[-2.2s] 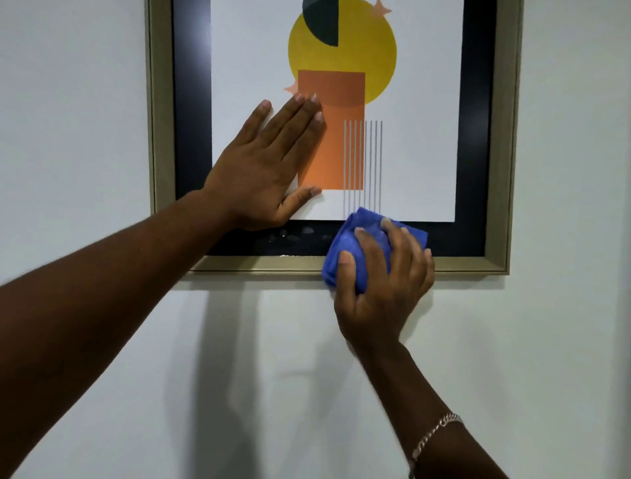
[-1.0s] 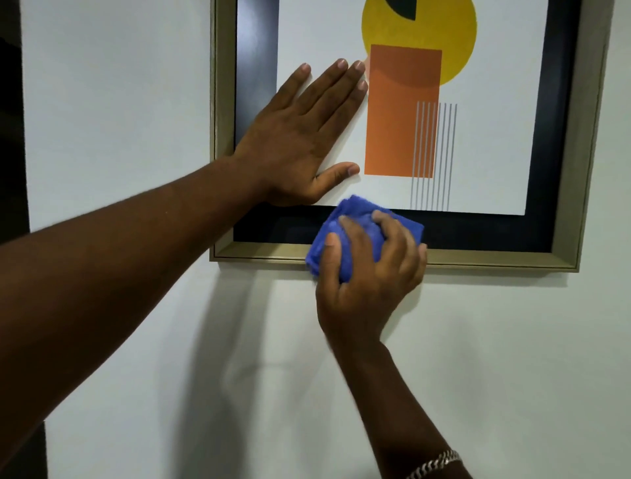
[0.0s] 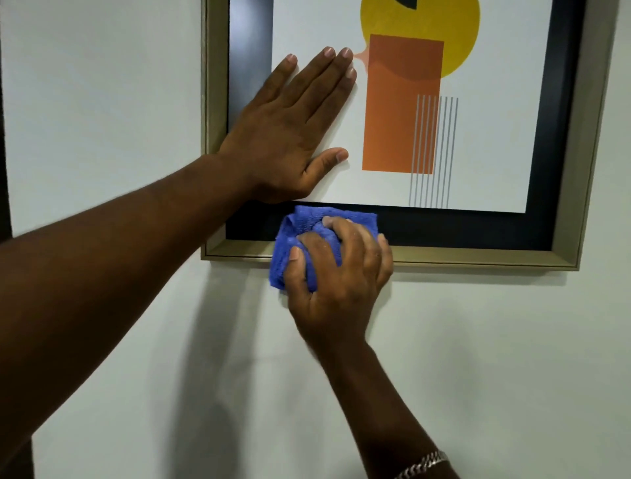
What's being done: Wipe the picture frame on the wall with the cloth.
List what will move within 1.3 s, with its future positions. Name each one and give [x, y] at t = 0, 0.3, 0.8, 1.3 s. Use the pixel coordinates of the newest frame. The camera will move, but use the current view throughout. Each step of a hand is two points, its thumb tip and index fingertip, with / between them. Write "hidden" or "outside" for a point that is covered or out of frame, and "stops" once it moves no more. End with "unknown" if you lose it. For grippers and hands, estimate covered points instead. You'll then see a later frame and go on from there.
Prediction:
blue cloth: [322, 248] [394, 241] [379, 255] [483, 331]
left hand: [344, 149]/[346, 66] [344, 150]/[344, 68] [358, 250]/[334, 188] [446, 358]/[446, 327]
right hand: [315, 246]/[320, 238] [369, 237]/[376, 227] [381, 278]/[384, 230] [475, 359]/[534, 292]

